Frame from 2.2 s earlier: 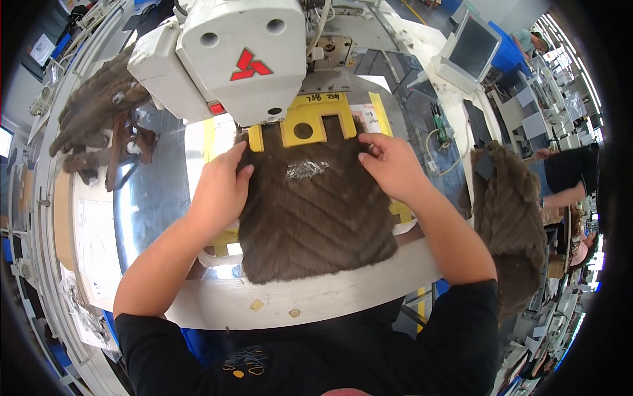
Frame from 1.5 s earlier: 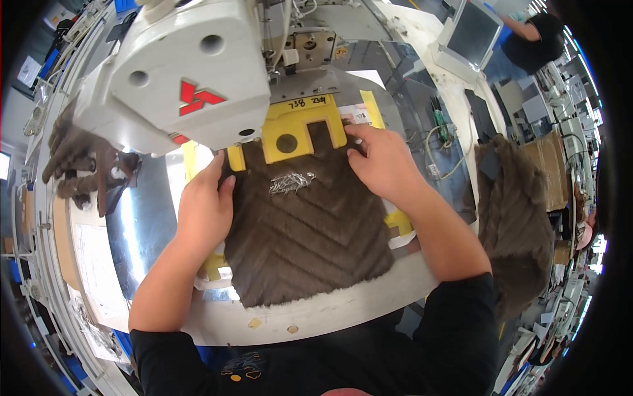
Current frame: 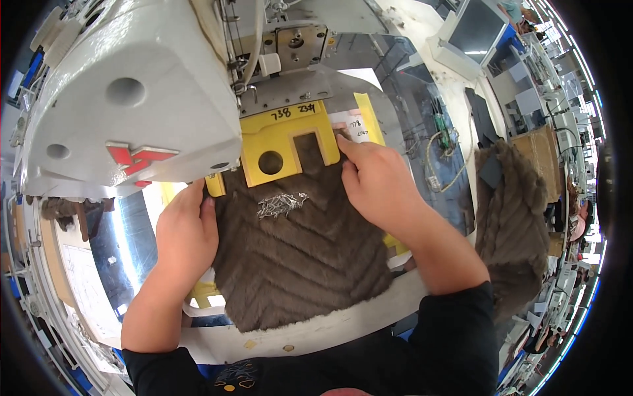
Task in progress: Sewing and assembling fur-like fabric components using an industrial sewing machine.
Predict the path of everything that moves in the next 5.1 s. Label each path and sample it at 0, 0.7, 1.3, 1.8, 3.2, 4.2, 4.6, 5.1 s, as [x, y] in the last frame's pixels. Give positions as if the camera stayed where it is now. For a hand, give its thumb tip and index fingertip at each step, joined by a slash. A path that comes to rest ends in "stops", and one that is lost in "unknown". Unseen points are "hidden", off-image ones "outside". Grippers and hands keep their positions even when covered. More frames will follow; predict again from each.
left hand: [205, 201]/[202, 176] [205, 202]/[202, 176] [206, 200]/[201, 167] [207, 202]/[202, 172] [207, 191]/[202, 167] [266, 242]/[227, 184] [275, 249]/[229, 185] [272, 250]/[229, 186]
right hand: [349, 166]/[344, 141] [352, 169]/[348, 146] [353, 165]/[346, 134] [353, 167]/[348, 139] [352, 163]/[347, 131] [344, 258]/[367, 204] [312, 236]/[336, 168] [317, 266]/[327, 208]

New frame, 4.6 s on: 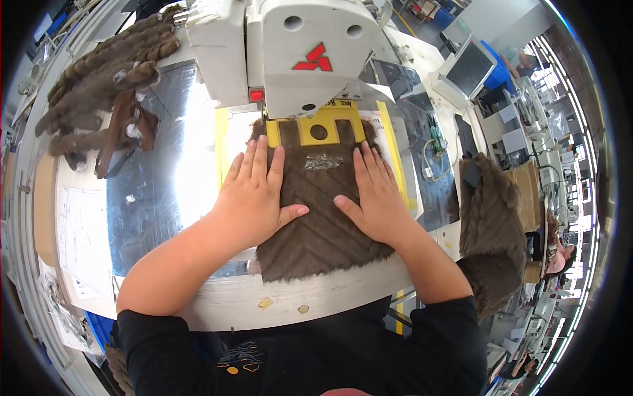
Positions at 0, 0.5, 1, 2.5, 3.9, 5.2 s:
left hand: [304, 208]/[274, 148] [301, 208]/[274, 148] [300, 208]/[276, 149] [270, 214]/[263, 158] [84, 259]/[80, 250] [64, 256]/[54, 247]
right hand: [334, 201]/[359, 150] [335, 229]/[350, 179] [327, 203]/[339, 152] [318, 297]/[291, 251] [301, 271]/[270, 233] [313, 263]/[284, 224]

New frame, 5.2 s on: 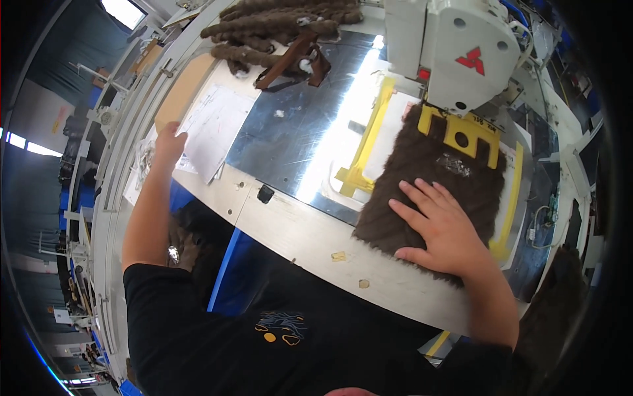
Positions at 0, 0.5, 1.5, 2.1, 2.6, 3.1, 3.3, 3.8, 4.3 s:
brown chevron fur panel: [435, 193] [438, 189] [445, 196] [467, 210] stops
stuffed brown fur strip: [252, 57] [253, 57] [360, 133] [444, 93] [496, 140] [490, 170] [499, 174] [505, 198] [502, 204]
left hand: [183, 134]/[177, 124] [264, 70]/[270, 60] [395, 124]/[393, 108] [314, 10]/[339, 28] [409, 118]/[426, 96] [415, 182]/[426, 129] [418, 194]/[424, 153] [419, 205]/[411, 176] [440, 212]/[462, 175]
right hand: [400, 252]/[398, 203] [398, 257]/[395, 207] [395, 259]/[397, 199] [444, 206]/[454, 194] [494, 201]/[508, 166] [502, 208]/[506, 181] [512, 206]/[517, 177] [481, 204]/[484, 196] [480, 215]/[489, 201]

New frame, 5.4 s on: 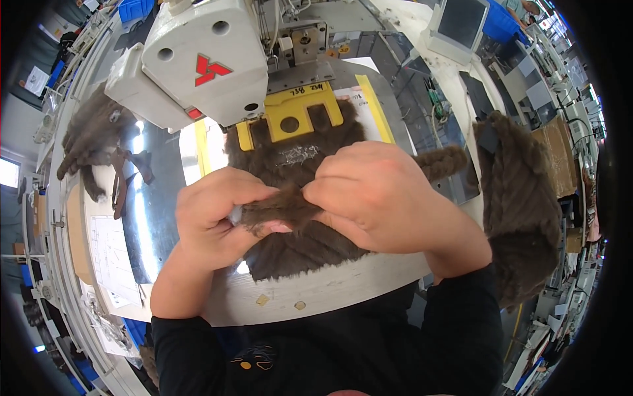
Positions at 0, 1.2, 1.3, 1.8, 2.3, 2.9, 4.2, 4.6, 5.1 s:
stuffed brown fur strip: [356, 186] [355, 191] [353, 193] [287, 184] [300, 175] [205, 202] [319, 255] [299, 211] [299, 223]
left hand: [288, 225]/[269, 196] [295, 223]/[277, 195] [296, 228]/[283, 202] [204, 174]/[203, 144] [246, 196]/[229, 150] [95, 150]/[98, 121] [309, 219]/[308, 188] [292, 141]/[286, 107] [261, 189]/[279, 150]
right hand: [319, 214]/[336, 205] [323, 217]/[334, 209] [322, 217]/[333, 208] [309, 213]/[319, 184] [320, 181]/[320, 162] [309, 277]/[331, 240] [307, 206]/[308, 184] [289, 92]/[295, 93] [274, 129]/[276, 121]

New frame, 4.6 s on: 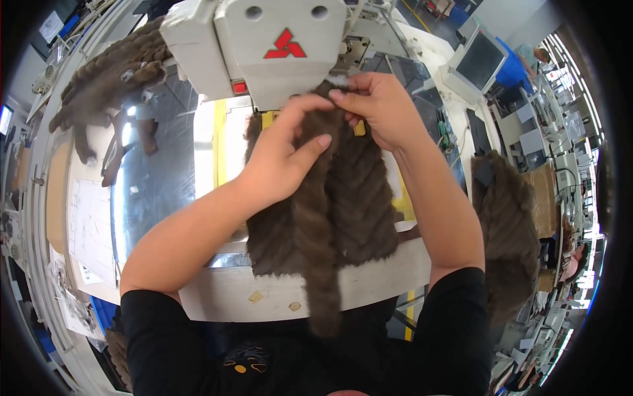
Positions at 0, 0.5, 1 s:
stuffed brown fur strip: [314, 210] [305, 223] [304, 225]
left hand: [321, 142]/[322, 107] [273, 183]/[299, 147] [274, 167]/[290, 144]
right hand: [329, 95]/[332, 97] [296, 127]/[298, 119] [294, 127]/[295, 104]

